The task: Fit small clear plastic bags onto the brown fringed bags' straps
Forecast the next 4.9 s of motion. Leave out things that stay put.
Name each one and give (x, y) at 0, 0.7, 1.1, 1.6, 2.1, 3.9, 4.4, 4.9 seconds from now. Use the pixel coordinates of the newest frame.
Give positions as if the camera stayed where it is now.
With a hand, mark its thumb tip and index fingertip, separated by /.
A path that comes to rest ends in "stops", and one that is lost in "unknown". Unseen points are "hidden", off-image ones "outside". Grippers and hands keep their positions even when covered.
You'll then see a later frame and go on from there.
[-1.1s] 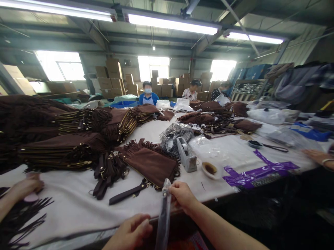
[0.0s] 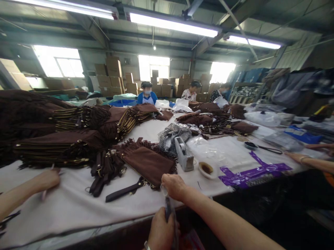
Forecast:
long clear plastic sleeve: (169, 212) (165, 220) (154, 215) (154, 207) (154, 206) hidden (156, 201) (156, 204)
left hand: (176, 211)/(173, 216) (168, 192)/(167, 199) (159, 200)/(159, 204) (160, 200)/(159, 210) (162, 203)/(161, 211) unknown
right hand: (164, 184)/(164, 184) (161, 180)/(161, 180) (167, 187)/(162, 183) (164, 193)/(162, 195) (160, 203)/(155, 203) (193, 161)/(191, 164) (163, 201)/(164, 207) (160, 204)/(161, 207)

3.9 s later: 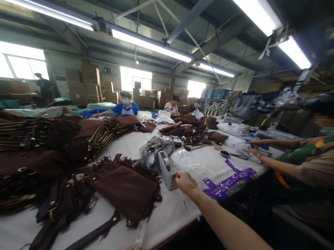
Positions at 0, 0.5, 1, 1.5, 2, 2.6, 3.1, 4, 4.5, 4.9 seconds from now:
long clear plastic sleeve: hidden (137, 244) (136, 249) (136, 247) (140, 249) outside outside outside outside (147, 238)
right hand: (178, 179)/(177, 182) (145, 242)/outside (142, 247)/outside outside outside outside (148, 246)/outside (155, 238)/(158, 249) (151, 238)/(153, 248) (150, 243)/(153, 248)

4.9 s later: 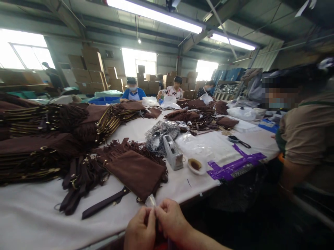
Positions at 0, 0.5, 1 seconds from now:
long clear plastic sleeve: (152, 206) (157, 207) (163, 209)

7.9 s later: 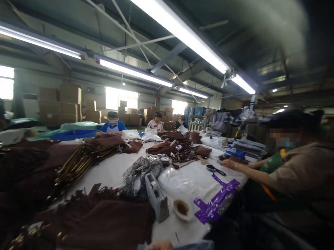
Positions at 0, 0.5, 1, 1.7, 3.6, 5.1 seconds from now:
brown fringed bag with wrist strap: (114, 227) (117, 225) (120, 225) (119, 225) (117, 228) (119, 235)

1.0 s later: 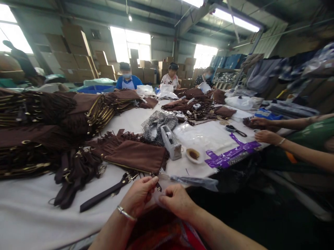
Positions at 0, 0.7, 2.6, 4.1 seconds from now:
small clear plastic bag: (158, 197) (159, 204) (150, 183) (148, 187)
left hand: (158, 178)/(152, 186) (158, 180)/(153, 188) (152, 181)/(150, 187) (146, 187)/(148, 196)
right hand: (162, 199)/(166, 205) (159, 201)/(163, 204) (156, 184)/(152, 184) (179, 156)/(174, 154)

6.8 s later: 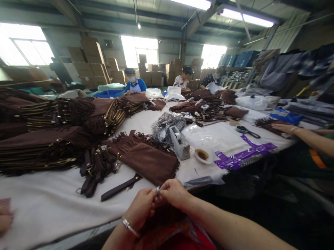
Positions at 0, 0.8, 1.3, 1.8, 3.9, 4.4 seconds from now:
brown fringed bag with wrist strap: (151, 163) (150, 166) (147, 161) (147, 162) (174, 122) hidden
small clear plastic bag: (158, 190) (157, 197) (151, 201) hidden hidden hidden
left hand: (158, 189)/(158, 198) (156, 199)/(157, 211) (150, 209)/(156, 209) unknown
right hand: (163, 194)/(160, 196) (163, 194)/(163, 194) (149, 194)/(149, 192) (148, 196)/(148, 198) unknown

